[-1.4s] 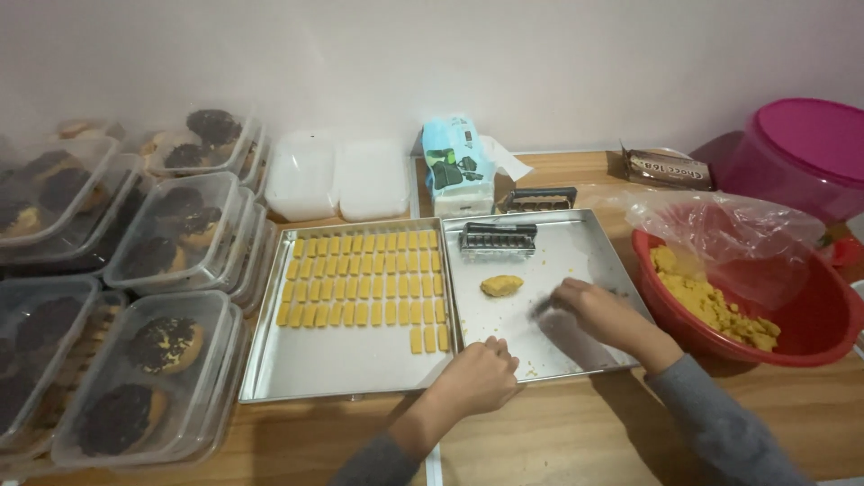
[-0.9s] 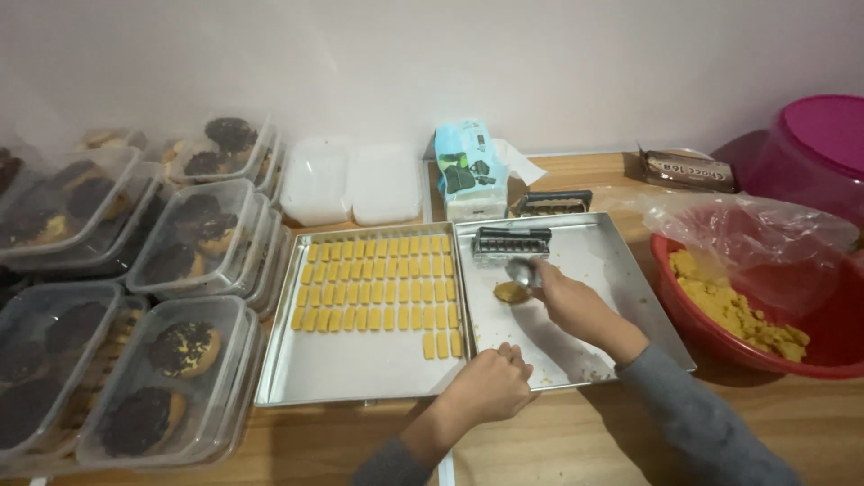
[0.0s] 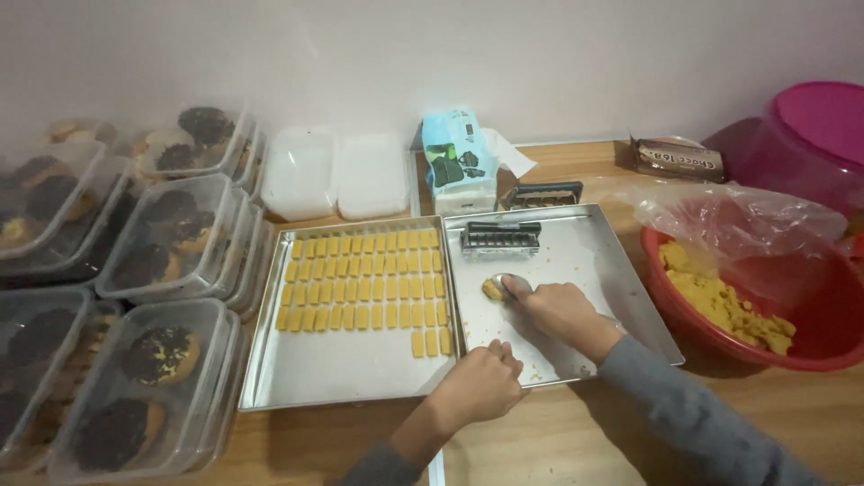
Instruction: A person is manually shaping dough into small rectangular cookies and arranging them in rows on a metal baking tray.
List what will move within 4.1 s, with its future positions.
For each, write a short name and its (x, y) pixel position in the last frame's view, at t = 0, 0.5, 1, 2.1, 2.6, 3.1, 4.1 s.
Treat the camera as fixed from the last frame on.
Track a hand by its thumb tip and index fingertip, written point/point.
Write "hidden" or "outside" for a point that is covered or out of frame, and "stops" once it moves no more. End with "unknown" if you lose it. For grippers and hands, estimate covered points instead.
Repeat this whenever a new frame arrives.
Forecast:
metal spoon: (510, 285) (518, 283) (507, 281) (501, 279) (513, 284) (514, 271) (490, 283)
right hand: (529, 305)/(508, 278) (532, 304)/(508, 278) (515, 300)/(496, 281) (510, 296)/(499, 285) (514, 300)/(509, 294) (524, 289)/(507, 277) (496, 293)/(486, 287)

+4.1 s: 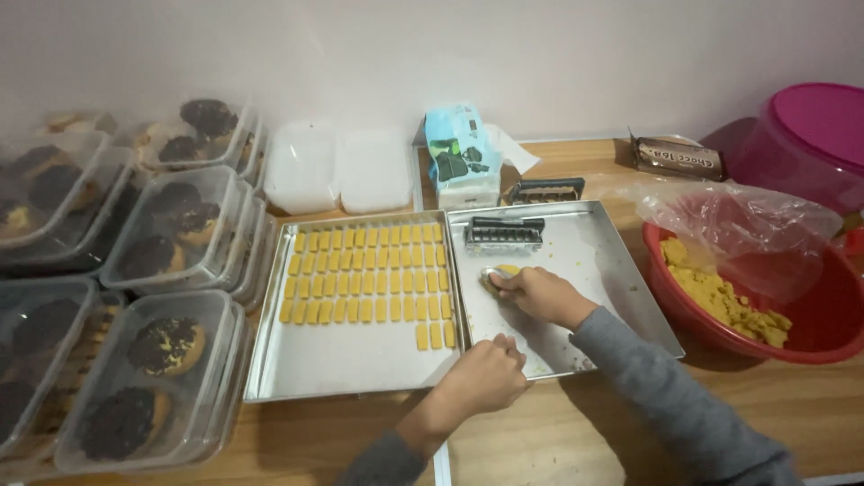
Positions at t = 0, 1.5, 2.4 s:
metal spoon: (493, 278) (536, 260) (526, 271)
right hand: (499, 288)/(488, 282) (539, 276)/(527, 275) (533, 288)/(522, 271)

